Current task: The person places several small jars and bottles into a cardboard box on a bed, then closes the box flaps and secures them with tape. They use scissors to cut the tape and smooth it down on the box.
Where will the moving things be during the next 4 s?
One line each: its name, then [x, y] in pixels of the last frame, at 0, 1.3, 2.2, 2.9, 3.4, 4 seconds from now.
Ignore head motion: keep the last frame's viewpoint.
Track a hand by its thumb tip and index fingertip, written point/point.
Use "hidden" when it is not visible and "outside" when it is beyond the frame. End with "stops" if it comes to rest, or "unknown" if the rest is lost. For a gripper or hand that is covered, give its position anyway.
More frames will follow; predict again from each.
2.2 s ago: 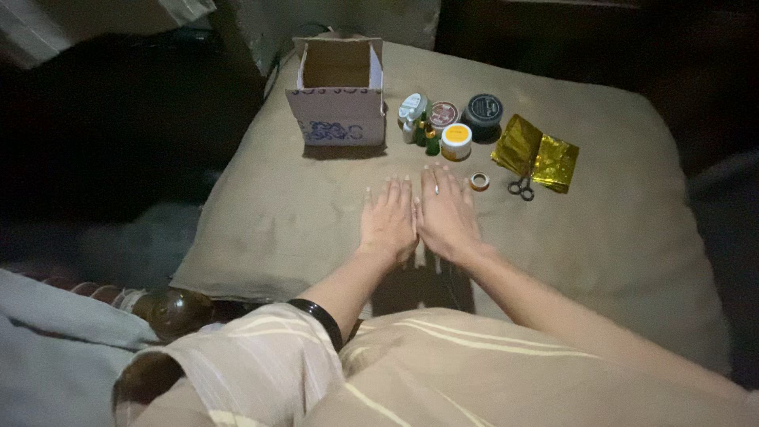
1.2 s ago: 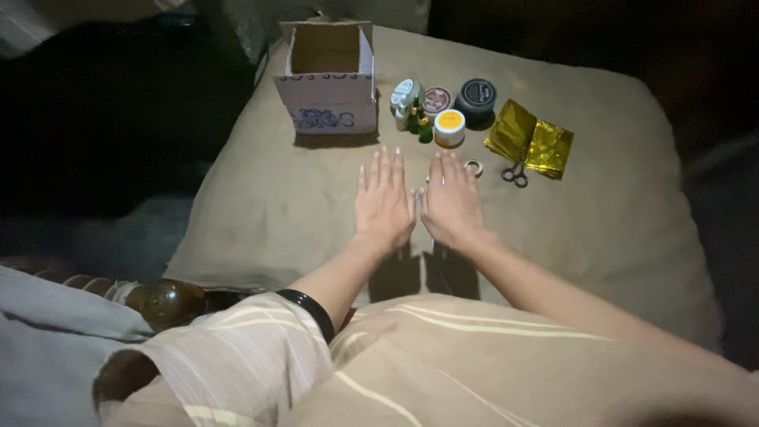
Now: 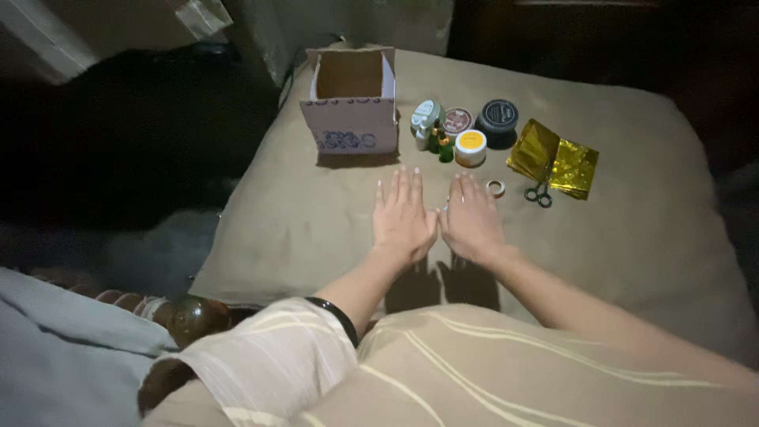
left hand: [433, 212]/[414, 168] [443, 195]/[410, 153] [378, 174]/[428, 163] [373, 179]/[422, 163] [441, 214]/[423, 165] [429, 228]/[409, 185]
right hand: [442, 210]/[459, 176] [451, 195]/[485, 153] [549, 160]/[494, 159] [549, 167]/[491, 161] [484, 205]/[505, 164] [469, 236]/[478, 220]

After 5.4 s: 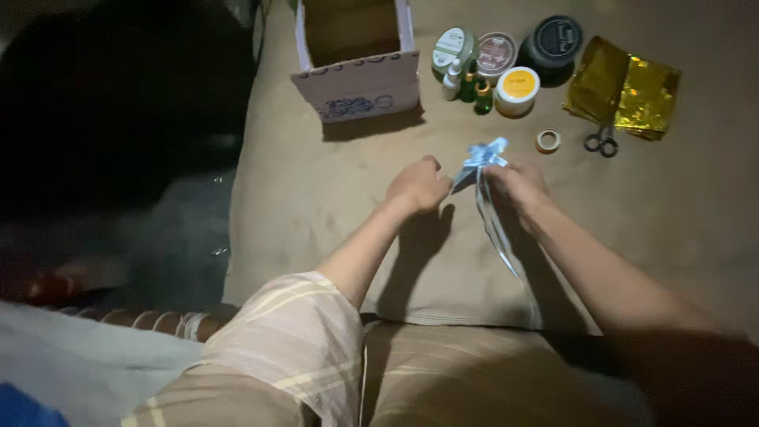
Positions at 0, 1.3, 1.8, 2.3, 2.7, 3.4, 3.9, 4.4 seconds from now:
cardboard box: [357, 57] [357, 57] [357, 57] [357, 57] [357, 57] [357, 57] [419, 28] [423, 29]
blue ribbon bow: [486, 157] outside outside outside outside outside stops
left hand: [445, 179]/[435, 167] outside outside outside outside outside [409, 38]/[384, 22] [410, 46]/[375, 22]
right hand: [484, 167]/[489, 173] outside outside outside outside outside [471, 45]/outside [476, 39]/[488, 4]

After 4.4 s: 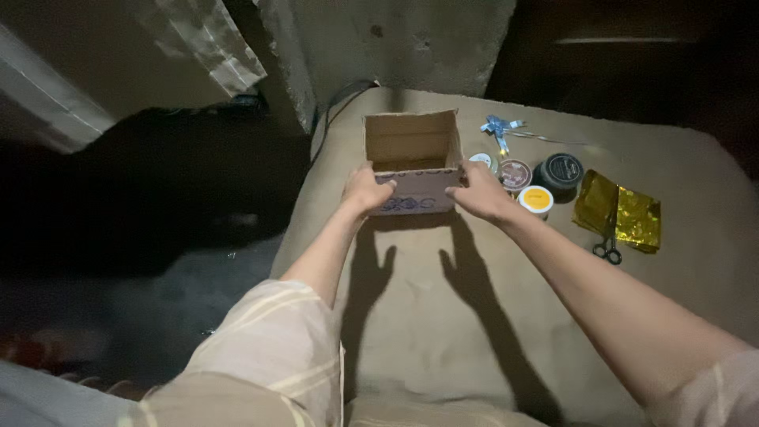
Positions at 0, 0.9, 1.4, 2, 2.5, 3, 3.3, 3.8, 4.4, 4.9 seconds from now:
cardboard box: [412, 164] [526, 227] [570, 271] [558, 315] [542, 317] [548, 328] [567, 355] [562, 374] [573, 405] [558, 402]
left hand: [393, 185]/[367, 161] [490, 253]/[453, 218] [516, 303]/[479, 262] [457, 291]/[435, 281] [448, 304]/[414, 289] [471, 306]/[444, 288] [495, 366]/[447, 290] [488, 353]/[456, 297] [482, 324]/[498, 256] [451, 290]/[464, 236]
right hand: [447, 190]/[460, 161] [570, 274]/[574, 241] [616, 326]/[611, 286] [634, 318]/[633, 329] [616, 320]/[635, 341] [612, 338]/[611, 337] [608, 403]/[614, 336] [607, 410]/[594, 357] [562, 391]/[586, 304] [544, 401]/[577, 331]

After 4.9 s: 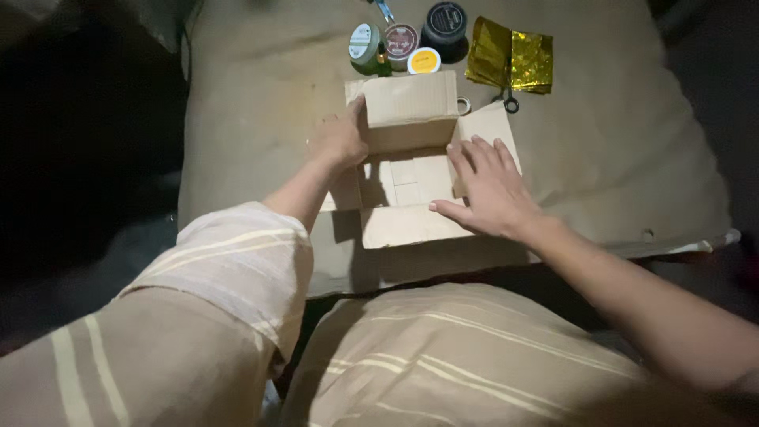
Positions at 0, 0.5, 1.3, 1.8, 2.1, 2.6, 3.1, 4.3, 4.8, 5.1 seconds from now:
cardboard box: [410, 163] [411, 159] [387, 155] [387, 155] [387, 155] [387, 155] [387, 155] [387, 155] [387, 155] [403, 186]
black jar with white lettering: [446, 20] [446, 20] [446, 20] [446, 20] [443, 47] [453, 55] [461, 95] [453, 108] stops
black jar with white sticker: [445, 45] [445, 45] [445, 45] [445, 45] [445, 45] [445, 45] [409, 71] [425, 14] [416, 89] [421, 133]
left hand: [356, 148]/[358, 95] [371, 156]/[356, 94] [373, 73]/[367, 71] [366, 50]/[361, 38] [377, 58]/[365, 49] [397, 71]/[379, 42] [412, 97]/[390, 35] [435, 71]/[397, 30] [432, 144]/[389, 75] [382, 193]/[362, 139]
right hand: [436, 206]/[457, 145] [434, 202]/[453, 147] [474, 52]/[491, 32] [444, 79]/[476, 34] [437, 82]/[464, 26] [438, 90]/[486, 46] [448, 131]/[481, 92] [469, 78]/[476, 67] [436, 96]/[434, 103] [449, 129]/[448, 132]

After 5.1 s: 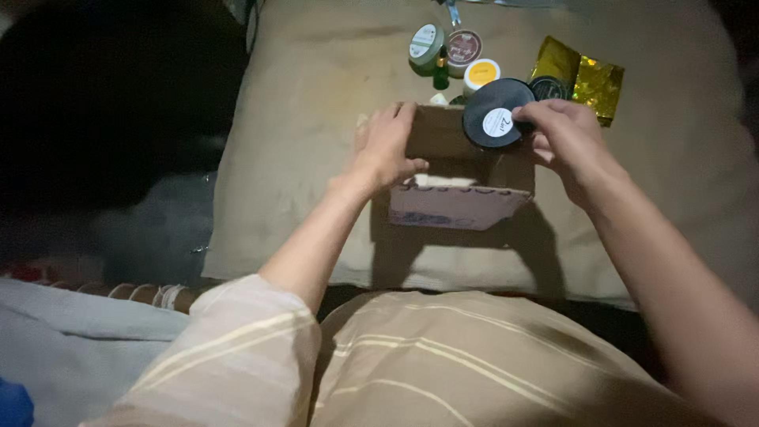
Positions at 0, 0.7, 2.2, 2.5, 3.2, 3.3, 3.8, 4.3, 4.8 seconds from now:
cardboard box: [458, 170] [448, 165] [445, 151] [434, 155] [376, 174] stops
black jar with white lettering: [549, 90] [549, 90] [549, 90] [549, 90] [549, 90] [549, 90] [490, 98] [491, 79] [486, 59]
black jar with white sticker: [499, 114] [446, 210] [390, 173] [377, 181] stops
left hand: [424, 170]/[414, 106] [406, 195]/[406, 94] [376, 153]/[392, 96] [381, 138]/[392, 93] [467, 50]/[483, 34] [464, 57]/[477, 41] [461, 60]/[474, 45] [461, 49]/[473, 36] [492, 64]/[484, 77]
right hand: [518, 112]/[514, 114] [481, 188]/[493, 170] [432, 177]/[435, 169] [439, 149]/[444, 138] [525, 113]/[517, 118] [510, 120]/[510, 127] [486, 121]/[526, 105] [499, 97]/[532, 88] [513, 90]/[537, 61]

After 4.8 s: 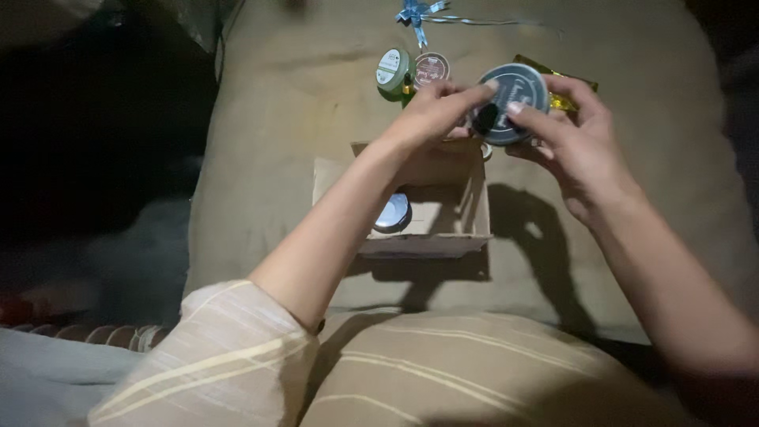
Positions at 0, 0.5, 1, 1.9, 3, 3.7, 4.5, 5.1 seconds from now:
cardboard box: [417, 202] [417, 202] [435, 203] [415, 192] [363, 239] stops
black jar with white lettering: hidden [476, 234] [409, 233] [384, 201] [340, 224] stops
jar with reddish-brown label: [432, 70] [432, 70] [432, 70] [432, 70] [432, 70] [432, 70] [402, 44] [342, 24]
left hand: [491, 85]/[481, 96] [437, 136]/[435, 142] [398, 184]/[393, 130] [385, 195]/[384, 123] [385, 81]/[371, 67] [409, 86]/[391, 45] [420, 100]/[406, 69] [407, 48]/[400, 42]
right hand: [517, 111]/[536, 79] [487, 140]/[512, 116] [441, 174]/[462, 153] [426, 185]/[425, 187] [490, 68]/[484, 66] [462, 67]/[459, 75] [445, 62]/[448, 66] [477, 62]/[475, 75]

